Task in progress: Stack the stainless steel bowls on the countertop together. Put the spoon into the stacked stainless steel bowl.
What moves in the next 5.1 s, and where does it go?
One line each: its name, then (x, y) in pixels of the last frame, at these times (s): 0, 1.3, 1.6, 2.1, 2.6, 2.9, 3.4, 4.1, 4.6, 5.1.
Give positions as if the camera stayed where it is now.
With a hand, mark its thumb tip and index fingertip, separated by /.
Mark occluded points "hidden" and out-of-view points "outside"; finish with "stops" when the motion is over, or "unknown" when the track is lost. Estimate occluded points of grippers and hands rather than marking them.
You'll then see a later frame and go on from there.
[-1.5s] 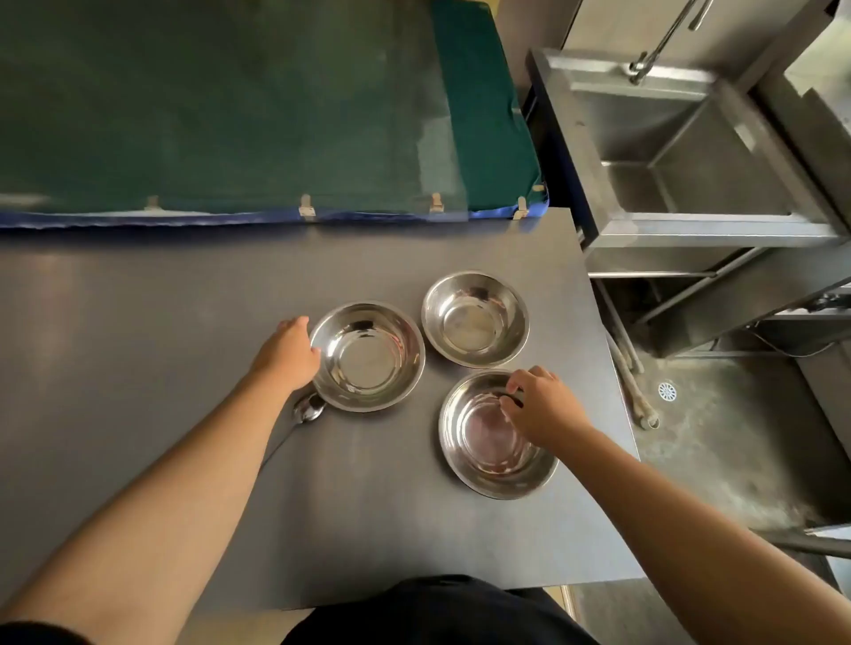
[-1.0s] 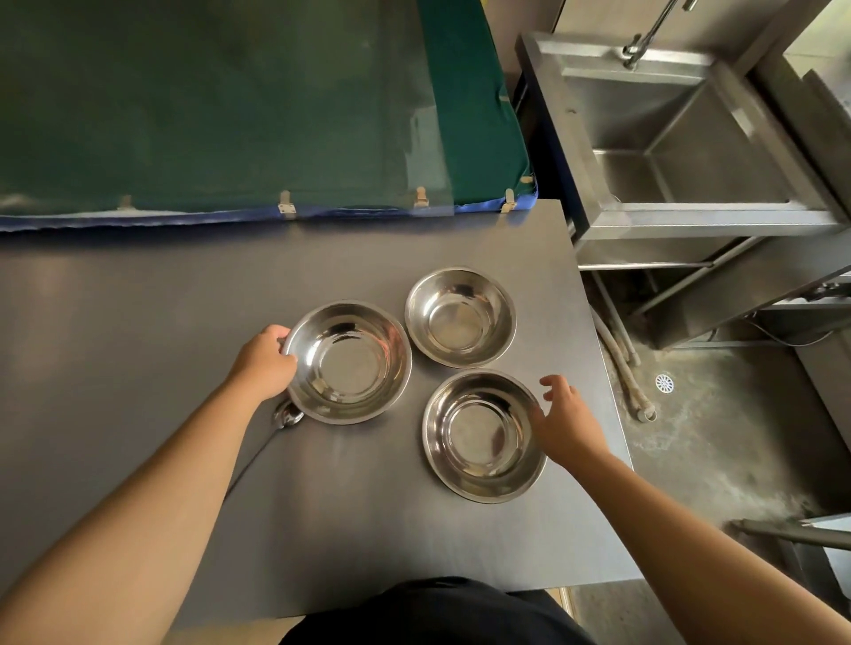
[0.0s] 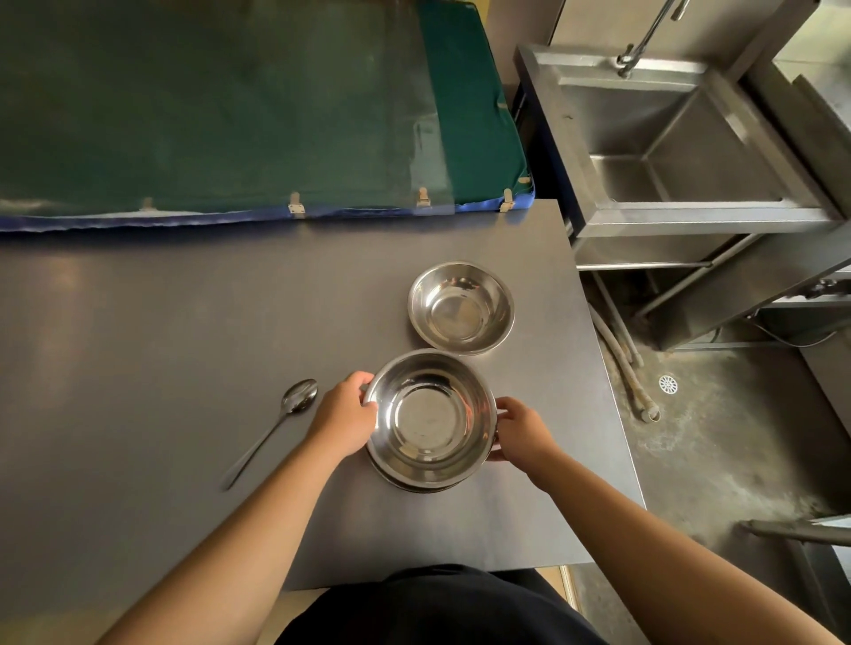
stainless steel bowl: (429, 418) (418, 430) (411, 418) (402, 449) (410, 470) hidden hidden hidden hidden hidden
stainless steel bowl: (460, 307) (462, 310) (466, 311) (429, 382) (416, 406) (412, 410) stops
metal spoon: (275, 426) (275, 426) (275, 426) (275, 426) (275, 426) (275, 426) (275, 426) (299, 414) (379, 402) (395, 413)
left hand: (366, 406)/(379, 387) (359, 404)/(370, 382) (353, 399)/(363, 376) (345, 381)/(358, 389) (354, 398)/(353, 385) (350, 403)/(350, 392) (267, 440)/(263, 421) (285, 438)/(284, 439) (357, 419)/(358, 417) (372, 415)/(368, 416)
right hand: (503, 431)/(483, 413) (491, 348)/(493, 342) (506, 345)/(510, 341) (481, 399)/(483, 396) (472, 415)/(468, 410) (470, 404)/(468, 396) (459, 400)/(469, 389) (457, 405)/(467, 392) stops

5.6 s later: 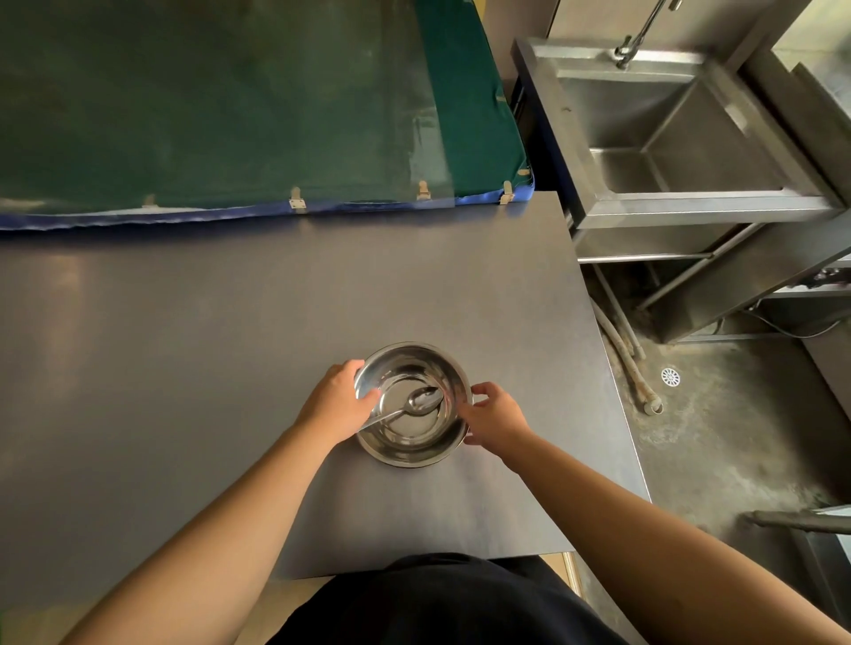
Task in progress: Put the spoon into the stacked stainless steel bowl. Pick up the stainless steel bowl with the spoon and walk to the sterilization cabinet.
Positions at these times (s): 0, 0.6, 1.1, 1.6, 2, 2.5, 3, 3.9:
stainless steel bowl: (412, 404) (401, 394) (459, 354) (730, 437) outside outside hidden hidden
metal spoon: (396, 414) (376, 407) (426, 365) (694, 446) outside outside hidden hidden
left hand: (375, 390)/(362, 364) (362, 370)/(348, 348) (414, 307)/(405, 288) (721, 366)/(678, 327) outside outside unknown
right hand: (453, 400)/(469, 393) (442, 389)/(460, 385) (528, 369)/(542, 352) outside outside unknown

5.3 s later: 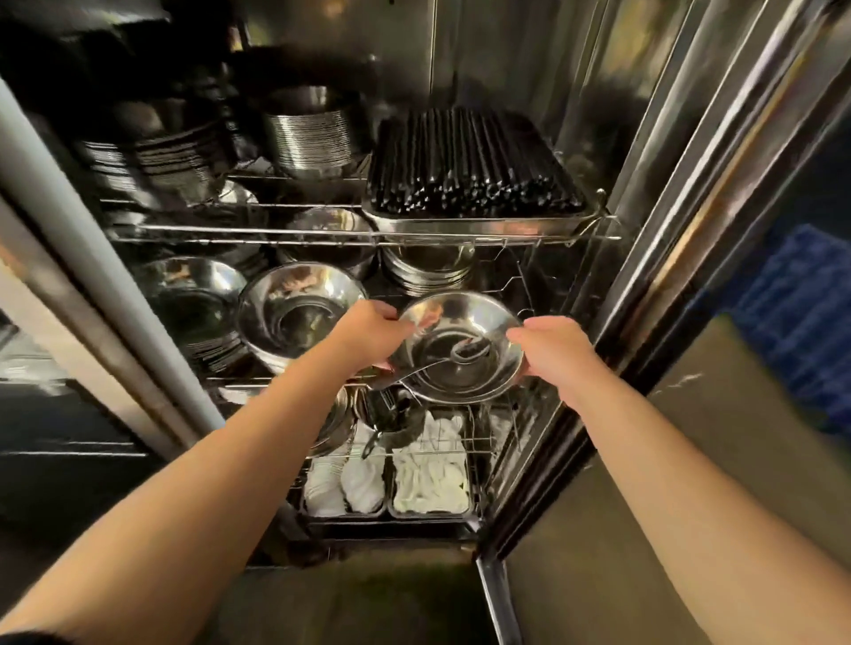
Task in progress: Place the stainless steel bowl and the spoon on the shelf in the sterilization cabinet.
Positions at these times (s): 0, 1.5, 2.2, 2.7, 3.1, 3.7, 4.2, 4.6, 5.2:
metal spoon: (428, 364) (420, 358) (418, 353) (398, 421) (390, 434) (384, 426) (386, 431) hidden hidden
left hand: (411, 326)/(402, 333) (387, 379)/(387, 358) (371, 428)/(364, 372) (371, 428)/(361, 372) (362, 427)/(358, 375) (363, 426)/(360, 375) (369, 426)/(360, 374) (375, 425)/(361, 372) (433, 385)/(419, 340)
right hand: (510, 335)/(520, 343) (453, 350)/(430, 342) (440, 349)/(436, 359) (408, 410)/(398, 401) (409, 447)/(395, 438) (412, 417)/(397, 419) (409, 428)/(405, 431) (417, 434)/(402, 426) (466, 358)/(468, 350)

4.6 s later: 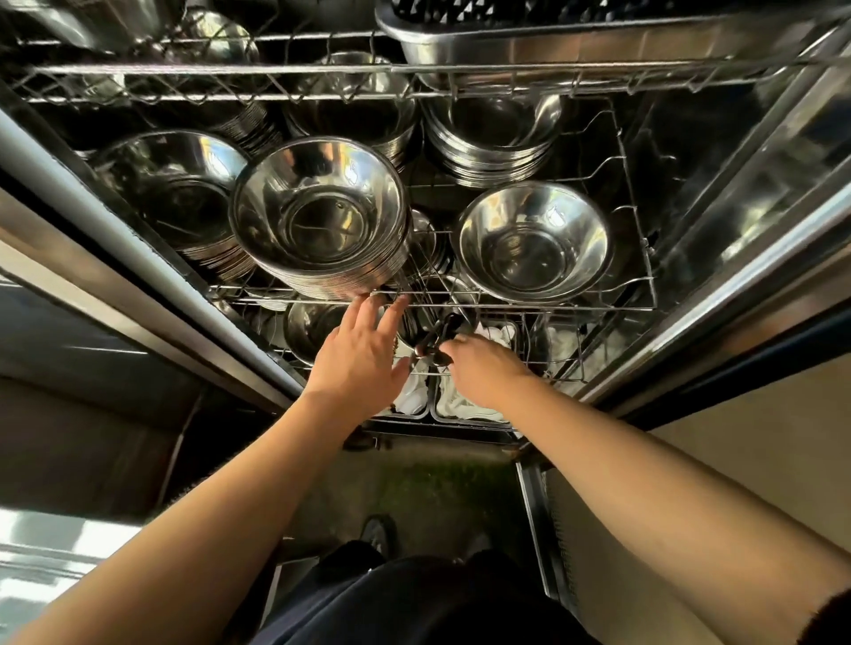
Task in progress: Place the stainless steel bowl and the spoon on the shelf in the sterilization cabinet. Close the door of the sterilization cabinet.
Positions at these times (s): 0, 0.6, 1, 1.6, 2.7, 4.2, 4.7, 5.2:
stainless steel bowl: (533, 243) (533, 243) (528, 243) (498, 247) (503, 252) hidden hidden hidden
left hand: (412, 354)/(395, 289) (486, 311)/(470, 248) (519, 310)/(479, 234) (500, 311)/(441, 237) (489, 313)/(461, 276) unknown
right hand: (463, 361)/(446, 349) (535, 278)/(538, 266) (549, 261)/(604, 216) (516, 275)/(569, 227) (546, 307)/(565, 282) unknown

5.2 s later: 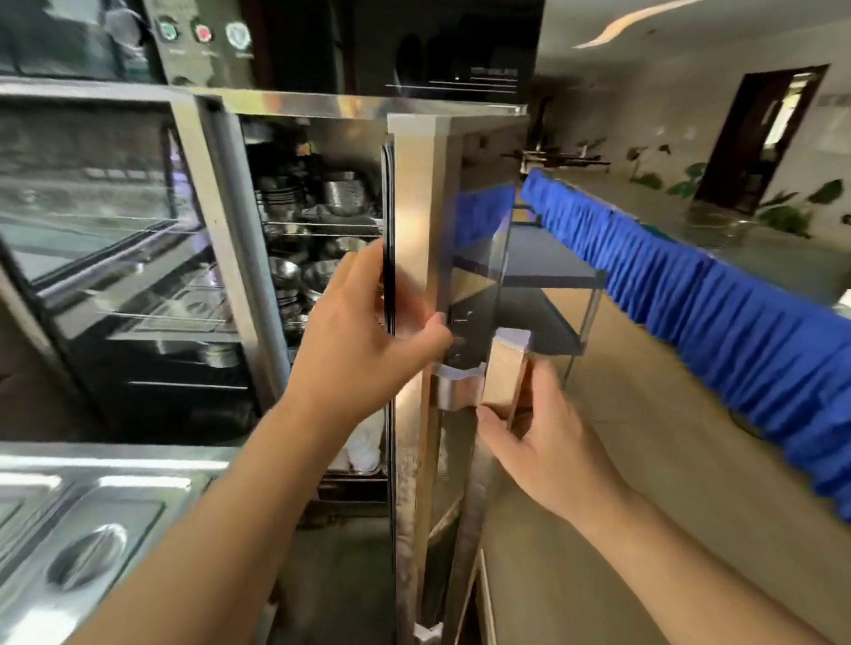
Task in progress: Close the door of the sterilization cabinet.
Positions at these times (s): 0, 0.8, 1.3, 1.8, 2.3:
glass sterilization cabinet door: (452, 366) (379, 290) (381, 273) (382, 263) (381, 257)
left hand: (440, 319)/(416, 295) (220, 237)/(210, 221) (217, 247)/(201, 230) (233, 258)/(216, 242) (229, 259)/(222, 240)
right hand: (478, 410)/(497, 359) (257, 350)/(281, 340) (229, 326)/(252, 337) (232, 308)/(244, 309) (242, 291)/(246, 289)

